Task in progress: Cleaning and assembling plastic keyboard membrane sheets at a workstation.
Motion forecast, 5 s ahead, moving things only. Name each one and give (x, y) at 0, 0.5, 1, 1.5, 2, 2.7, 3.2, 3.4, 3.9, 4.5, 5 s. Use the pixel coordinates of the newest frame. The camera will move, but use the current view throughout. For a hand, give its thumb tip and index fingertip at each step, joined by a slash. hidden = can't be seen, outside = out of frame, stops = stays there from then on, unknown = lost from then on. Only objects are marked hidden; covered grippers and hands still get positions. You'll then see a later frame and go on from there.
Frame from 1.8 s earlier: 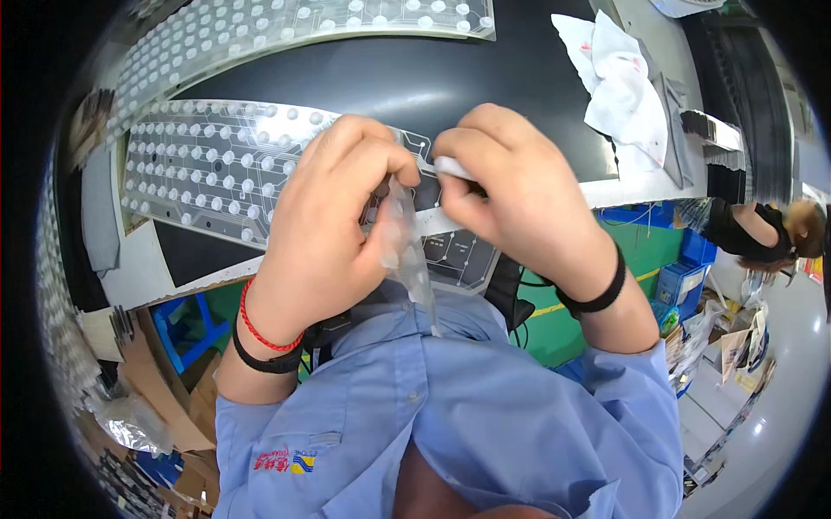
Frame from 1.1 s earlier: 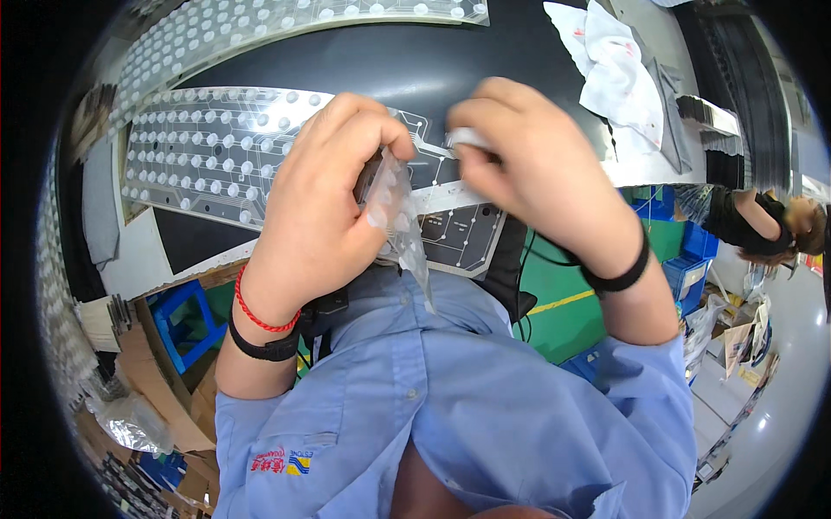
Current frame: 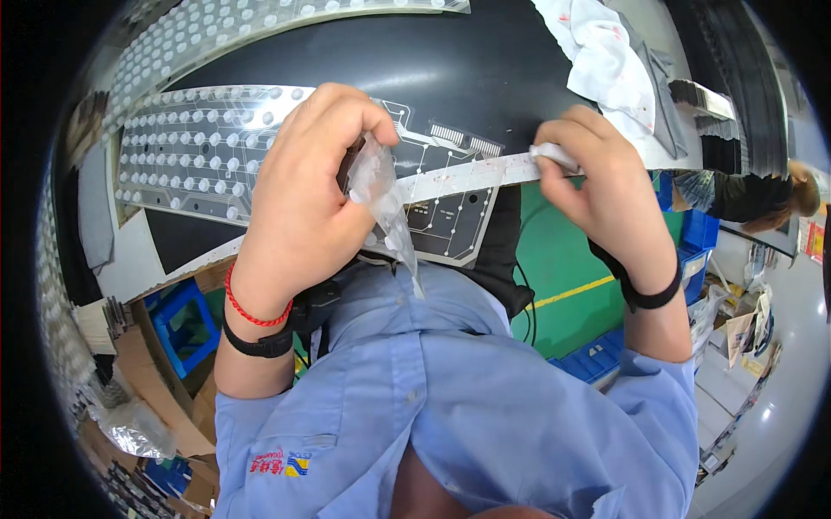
clear keyboard membrane sheet with white domes: (253, 156) (255, 150) (247, 151) (249, 150) (255, 155) (255, 155) (252, 143) (321, 145) (301, 153) (309, 152) (230, 111)
small white eraser block: (553, 154) (476, 143) outside (539, 1) stops
white wiping cloth with red stains: (604, 58) (604, 58) (604, 58) (622, 48) (610, 240) (584, 96) (621, 85) (601, 76) (494, 65) (560, 69) (561, 121)
left hand: (352, 176)/(379, 138) (360, 174)/(376, 136) (366, 161)/(371, 140) (367, 161)/(379, 141) (357, 179)/(377, 141) (364, 156)/(372, 138) (339, 167)/(365, 120) (386, 259)/(428, 230) (379, 276)/(393, 239) (357, 243)/(350, 238) (207, 151)/(229, 111)
right hand: (548, 167)/(546, 144) (484, 159)/(481, 135) outside (653, 49)/(641, 28) (629, 251)/(619, 242) (620, 93)/(604, 76) (647, 113)/(647, 79) (607, 111)/(619, 72) (562, 100)/(538, 66) (612, 107)/(590, 79) (628, 136)/(609, 112)

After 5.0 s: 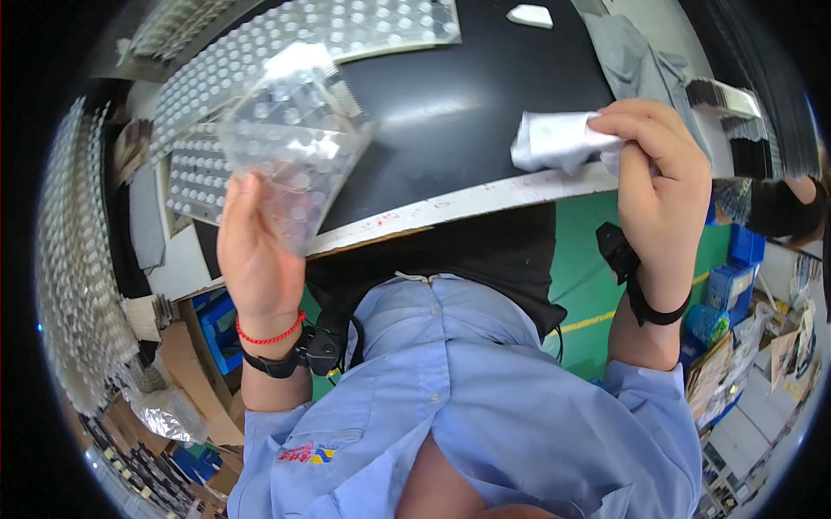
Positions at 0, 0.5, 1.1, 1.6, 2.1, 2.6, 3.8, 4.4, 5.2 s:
clear keyboard membrane sheet with white domes: (260, 149) (295, 174) (329, 59) outside outside outside outside outside outside
clear keyboard membrane sheet with white domes: (279, 36) (279, 36) (279, 36) (279, 36) (279, 36) (279, 36) (279, 36) (279, 36) (290, 62)
white wiping cloth with red stains: (565, 140) (600, 86) stops
left hand: (242, 183)/(260, 149) (370, 310)/(353, 217) (295, 309)/(277, 287) (283, 259)/(265, 257) (290, 262)/(272, 255) (282, 265)/(268, 264) (284, 264)/(268, 262) (283, 264)/(267, 263) (275, 253)/(262, 245)
right hand: (630, 149)/(605, 126) (560, 193)/(476, 200) outside unknown

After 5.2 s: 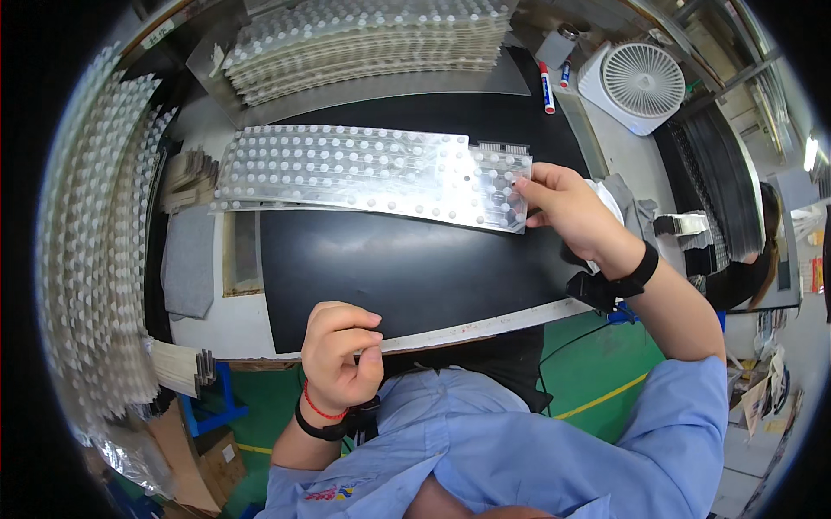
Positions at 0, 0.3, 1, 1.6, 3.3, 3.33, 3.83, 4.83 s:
clear keyboard membrane sheet with white domes: (370, 170) (376, 202) (369, 295) (360, 297) (350, 291) (350, 292) (354, 293) (337, 277)
small white eraser block: (563, 184) (563, 184) (563, 184) (563, 184) (507, 272) (508, 272) (576, 265) (643, 327)
white wiping cloth with red stains: (604, 201) (604, 201) (604, 201) (598, 218) (610, 231) stops
left hand: (374, 342)/(373, 334) (364, 348)/(361, 340) (461, 311)/(489, 269) (460, 292)/(467, 284) (472, 290)/(459, 292) (472, 290)/(459, 292) (457, 294)/(468, 291) (458, 287)/(449, 289)
right hand: (512, 185)/(505, 187) (547, 227)/(527, 223) (534, 307)/(537, 314) (602, 243)/(604, 224) (508, 284)/(509, 272) (510, 283)/(510, 272) (565, 275)/(564, 261) (643, 326)/(644, 318)

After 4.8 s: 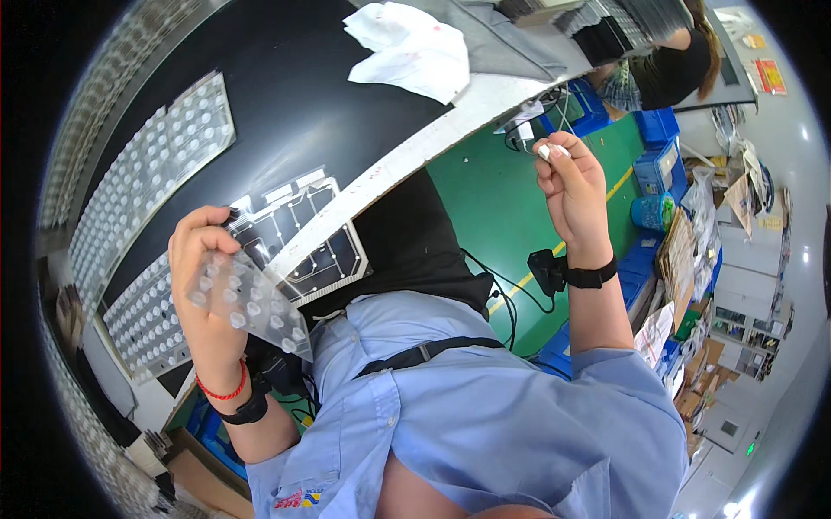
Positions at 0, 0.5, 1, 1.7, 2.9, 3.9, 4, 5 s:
small white eraser block: (551, 152) (559, 158) (549, 155) (566, 167) (567, 175) (493, 159) (467, 158) (347, 146)
right hand: (549, 150)/(546, 139) (567, 151)/(559, 137) (546, 157)/(542, 137) (572, 148)/(554, 151) (572, 158)/(553, 149) (480, 174)/(479, 129) (460, 174)/(451, 128) (346, 165)/(328, 153)

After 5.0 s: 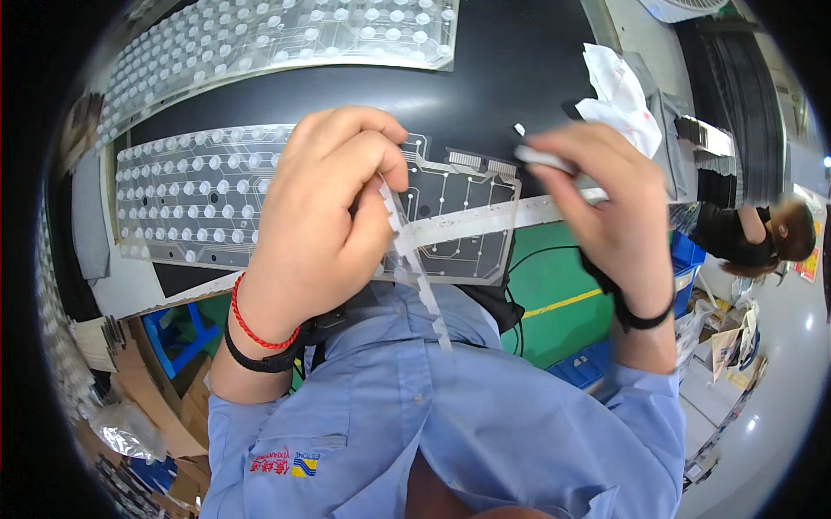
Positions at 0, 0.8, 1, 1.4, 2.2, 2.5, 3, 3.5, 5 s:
clear keyboard membrane sheet with white domes: (266, 197) (258, 197) (257, 197) (259, 195) (265, 196) (263, 194) (258, 190) (237, 188) (286, 177)
small white eraser block: (544, 160) (457, 159) (532, 175) (557, 185) (596, 176) (540, 50) stops
white wiping cloth with red stains: (621, 101) (621, 101) (621, 101) (621, 101) (621, 101) (621, 101) (487, 86) (446, 146) (621, 101)
left hand: (379, 191)/(380, 184) (362, 185)/(380, 181) (362, 188)/(378, 184) (369, 189)/(380, 185) (364, 192)/(380, 184) (361, 191)/(376, 187) (343, 202)/(370, 190) (353, 202)/(355, 195) (297, 191)/(312, 144)
right hand: (539, 178)/(536, 158) (467, 168)/(451, 150) (525, 182)/(516, 160) (555, 190)/(550, 172) (591, 173)/(586, 148) (588, 61)/(606, 23) (534, 138)/(503, 136) (496, 209)/(472, 204) (474, 300)/(466, 272)

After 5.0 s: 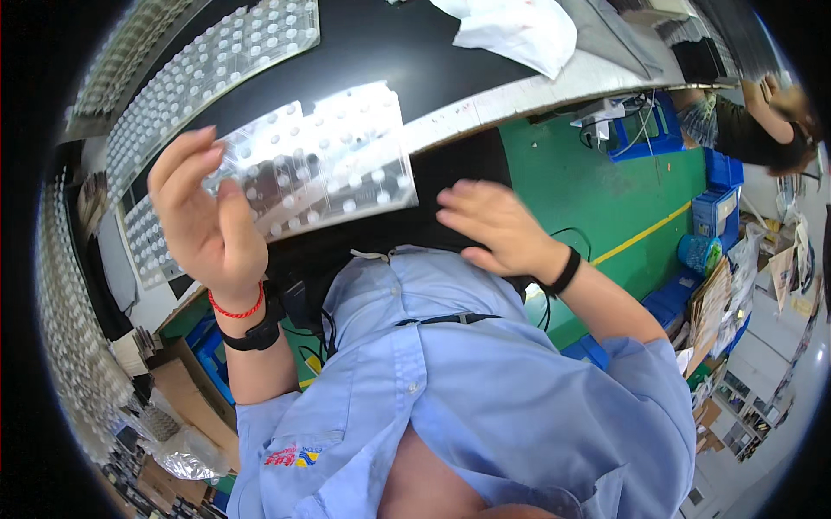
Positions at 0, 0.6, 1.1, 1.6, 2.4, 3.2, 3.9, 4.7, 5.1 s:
clear keyboard membrane sheet with white domes: (253, 182) (253, 182) (250, 192) (225, 135) (263, 177) (268, 191) hidden outside hidden
left hand: (221, 180)/(207, 144) (279, 297)/(269, 281) (244, 301)/(235, 288) (216, 307)/(204, 306) (201, 256)/(209, 253) (220, 312)/(209, 328) (205, 308)/(210, 317) stops
right hand: (463, 250)/(443, 223) (469, 155)/(482, 164) (419, 147)/(409, 130) (457, 5)/outside (448, 43)/(452, 40) (483, 136)/(470, 111) unknown

